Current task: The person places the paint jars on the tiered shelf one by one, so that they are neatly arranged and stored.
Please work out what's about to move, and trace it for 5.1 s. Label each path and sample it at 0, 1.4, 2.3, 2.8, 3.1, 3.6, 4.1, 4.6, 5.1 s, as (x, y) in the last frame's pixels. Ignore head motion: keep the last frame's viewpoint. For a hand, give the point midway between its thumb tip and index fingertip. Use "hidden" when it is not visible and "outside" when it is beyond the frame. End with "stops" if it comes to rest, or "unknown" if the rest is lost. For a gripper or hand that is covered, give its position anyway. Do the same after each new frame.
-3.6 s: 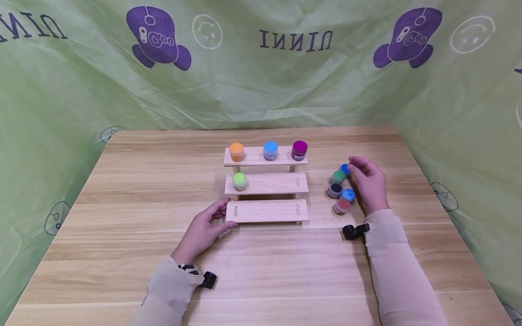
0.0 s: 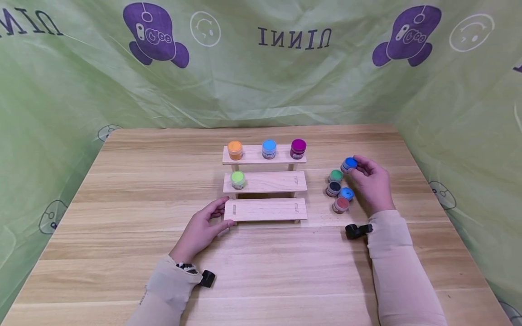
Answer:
dark blue paint jar: (349, 165) (333, 166) (318, 174) (306, 179) (299, 182) (291, 185) (284, 185) (279, 183) (274, 182)
right hand: (353, 162) (334, 163) (320, 171) (309, 178) (301, 181) (292, 184) (286, 184) (280, 183) (274, 182)

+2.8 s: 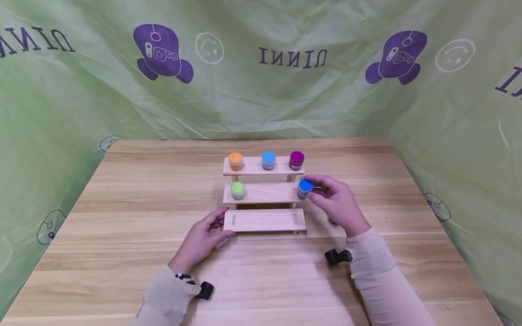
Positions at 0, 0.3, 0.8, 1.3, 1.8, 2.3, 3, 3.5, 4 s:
dark blue paint jar: (304, 188) (298, 191) (290, 194) (284, 194) (278, 192) (273, 191) (270, 190) stops
right hand: (307, 187) (300, 190) (291, 193) (285, 193) (279, 192) (273, 191) stops

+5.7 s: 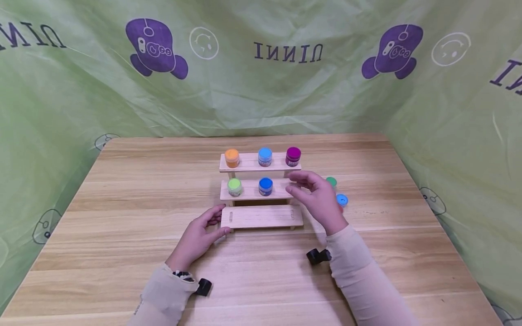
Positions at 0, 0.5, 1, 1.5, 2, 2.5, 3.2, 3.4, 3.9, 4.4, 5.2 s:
right hand: (289, 181) (300, 175) (310, 171) (318, 169) (323, 169) (329, 170) (331, 173) (331, 174) (330, 176) stops

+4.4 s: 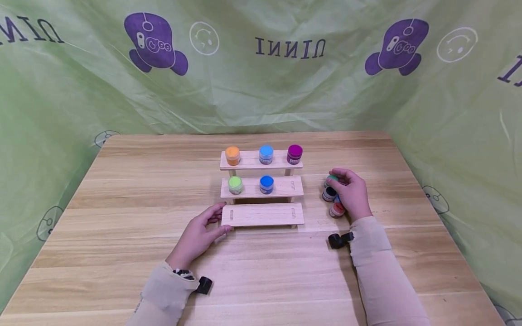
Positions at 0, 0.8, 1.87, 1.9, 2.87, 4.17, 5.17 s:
dark green paint jar: (331, 181) (331, 182) (333, 177) (333, 177) (328, 173) (303, 182) (297, 183)
right hand: (330, 175) (330, 176) (331, 171) (331, 171) (324, 168) (299, 176) (295, 178)

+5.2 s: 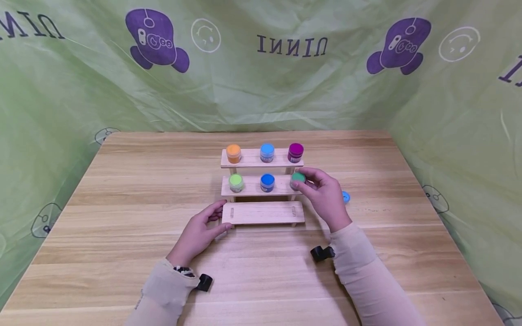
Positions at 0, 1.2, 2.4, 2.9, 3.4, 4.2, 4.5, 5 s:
right hand: (296, 177) (298, 177) (317, 174) (325, 174) (333, 183) (342, 187) (344, 187) (346, 189)

